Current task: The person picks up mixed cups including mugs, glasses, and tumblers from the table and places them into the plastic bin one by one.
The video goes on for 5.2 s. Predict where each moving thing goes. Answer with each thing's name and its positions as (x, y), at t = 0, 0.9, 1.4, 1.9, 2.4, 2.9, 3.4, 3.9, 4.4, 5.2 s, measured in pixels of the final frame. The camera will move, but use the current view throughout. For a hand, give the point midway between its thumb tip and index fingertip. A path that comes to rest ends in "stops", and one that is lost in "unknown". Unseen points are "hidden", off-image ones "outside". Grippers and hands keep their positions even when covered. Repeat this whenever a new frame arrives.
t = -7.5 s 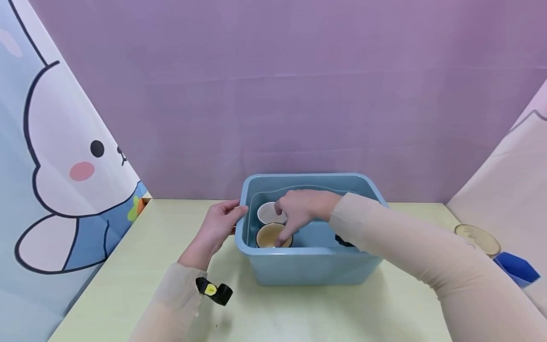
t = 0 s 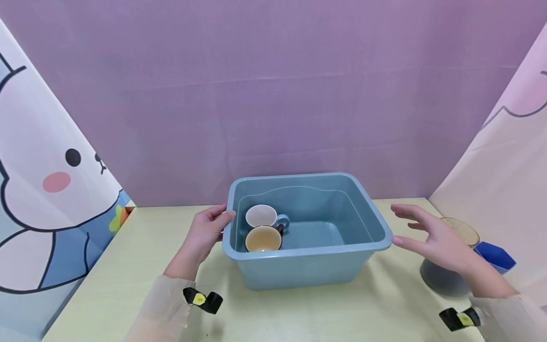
dark gray mug with white interior: (446, 274) (446, 274) (446, 274) (446, 274) (446, 274) (448, 266) (443, 266) (435, 265) (434, 268) (435, 272)
right hand: (392, 223) (419, 235) (432, 240) (440, 244) (447, 250) (449, 253) (445, 256) (441, 255) (445, 260) (444, 266)

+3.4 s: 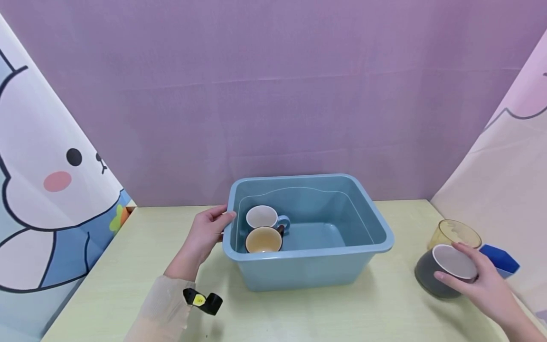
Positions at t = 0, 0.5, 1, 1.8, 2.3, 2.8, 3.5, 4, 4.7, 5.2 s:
dark gray mug with white interior: (444, 271) (441, 271) (439, 273) (439, 275) (437, 274) (437, 271) (433, 265) (431, 260) (428, 253) (425, 247)
right hand: (446, 258) (442, 257) (445, 262) (444, 268) (444, 267) (442, 265) (437, 258) (436, 254) (432, 246) (429, 240)

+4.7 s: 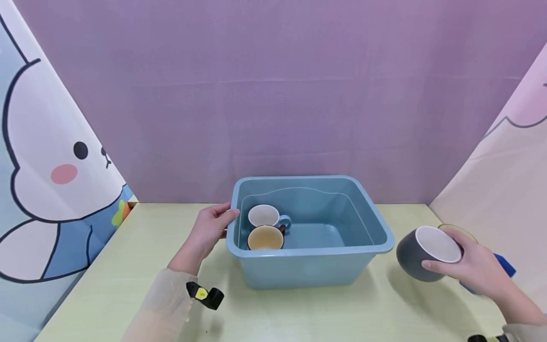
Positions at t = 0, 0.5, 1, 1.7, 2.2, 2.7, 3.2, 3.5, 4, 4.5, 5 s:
dark gray mug with white interior: (427, 254) (425, 248) (425, 244) (423, 234) (421, 226) (421, 219) (419, 214) (417, 210) (410, 207) (401, 202) (389, 198)
right hand: (431, 248) (428, 242) (428, 239) (425, 229) (424, 220) (424, 212) (423, 206) (421, 203) (415, 199) (403, 196) (390, 192)

